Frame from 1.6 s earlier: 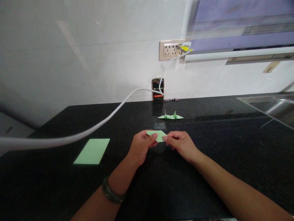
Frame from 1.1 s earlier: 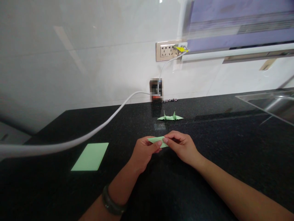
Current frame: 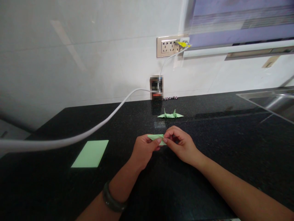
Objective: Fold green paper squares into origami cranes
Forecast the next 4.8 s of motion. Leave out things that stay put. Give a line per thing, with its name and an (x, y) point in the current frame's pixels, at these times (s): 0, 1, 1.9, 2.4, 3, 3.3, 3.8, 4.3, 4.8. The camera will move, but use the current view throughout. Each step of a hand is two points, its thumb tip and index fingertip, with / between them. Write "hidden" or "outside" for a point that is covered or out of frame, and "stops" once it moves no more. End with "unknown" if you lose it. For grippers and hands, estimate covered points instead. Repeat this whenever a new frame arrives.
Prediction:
left hand: (162, 139)/(163, 138) (162, 139)/(163, 139) (160, 137)/(161, 139) (161, 138)/(159, 139) (158, 136)/(161, 139) (160, 137)/(160, 138) (159, 137)/(158, 137) (157, 135)/(158, 135) (155, 133)/(159, 135)
right hand: (166, 139)/(165, 140) (166, 142)/(161, 140) (170, 137)/(165, 136) (164, 140)/(165, 145) (164, 140)/(166, 145) (163, 141)/(166, 146) (165, 140)/(161, 144) (168, 136)/(166, 131) (163, 143)/(160, 142)

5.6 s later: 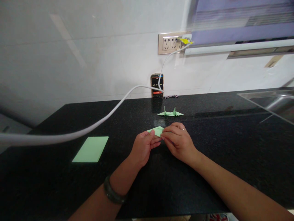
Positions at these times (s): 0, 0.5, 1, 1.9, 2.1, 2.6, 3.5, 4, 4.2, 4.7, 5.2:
left hand: (156, 131)/(159, 133) (158, 133)/(161, 135) (161, 135)/(162, 133) (159, 134)/(160, 137) (160, 134)/(161, 137) (160, 134)/(161, 135) (161, 134)/(161, 133) (154, 129)/(156, 131) (152, 129)/(155, 129) (158, 133)/(161, 130) (161, 134)/(164, 136)
right hand: (165, 138)/(160, 138) (166, 136)/(163, 139) (165, 136)/(163, 136) (162, 138)/(162, 136) (162, 137)/(163, 137) (162, 136)/(161, 137) (164, 134)/(164, 136) (171, 136)/(163, 130) (168, 139)/(163, 133) (164, 139)/(160, 136) (167, 137)/(162, 135)

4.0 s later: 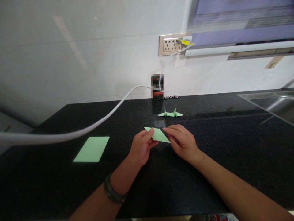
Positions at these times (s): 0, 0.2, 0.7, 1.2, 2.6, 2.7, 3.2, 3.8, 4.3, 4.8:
partly folded green origami paper: (158, 134) (156, 131) (158, 132) (159, 131) (161, 132) (161, 132) (160, 131) (165, 136) (166, 135) (167, 134)
left hand: (154, 129)/(157, 131) (153, 129)/(156, 129) (159, 133)/(161, 131) (161, 134)/(164, 137) (161, 137)/(162, 137) (161, 136)/(161, 138) (158, 135)/(160, 137) (160, 138)/(161, 142) (162, 139)/(163, 140) (163, 139)/(162, 138)
right hand: (171, 136)/(163, 130) (169, 139)/(164, 133) (164, 139)/(161, 137) (168, 137)/(163, 135) (163, 136)/(161, 138) (163, 136)/(161, 138) (162, 138)/(158, 138) (163, 138)/(161, 138) (165, 134)/(164, 134) (164, 134)/(164, 134)

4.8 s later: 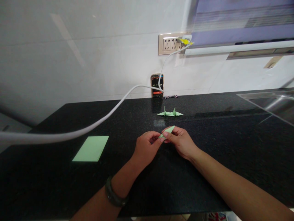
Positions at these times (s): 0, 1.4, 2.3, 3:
partly folded green origami paper: (167, 133) (167, 135) (160, 131) (158, 135)
left hand: (162, 139)/(162, 137) (161, 138)/(162, 140) (161, 134)/(160, 128) (162, 138)/(163, 137)

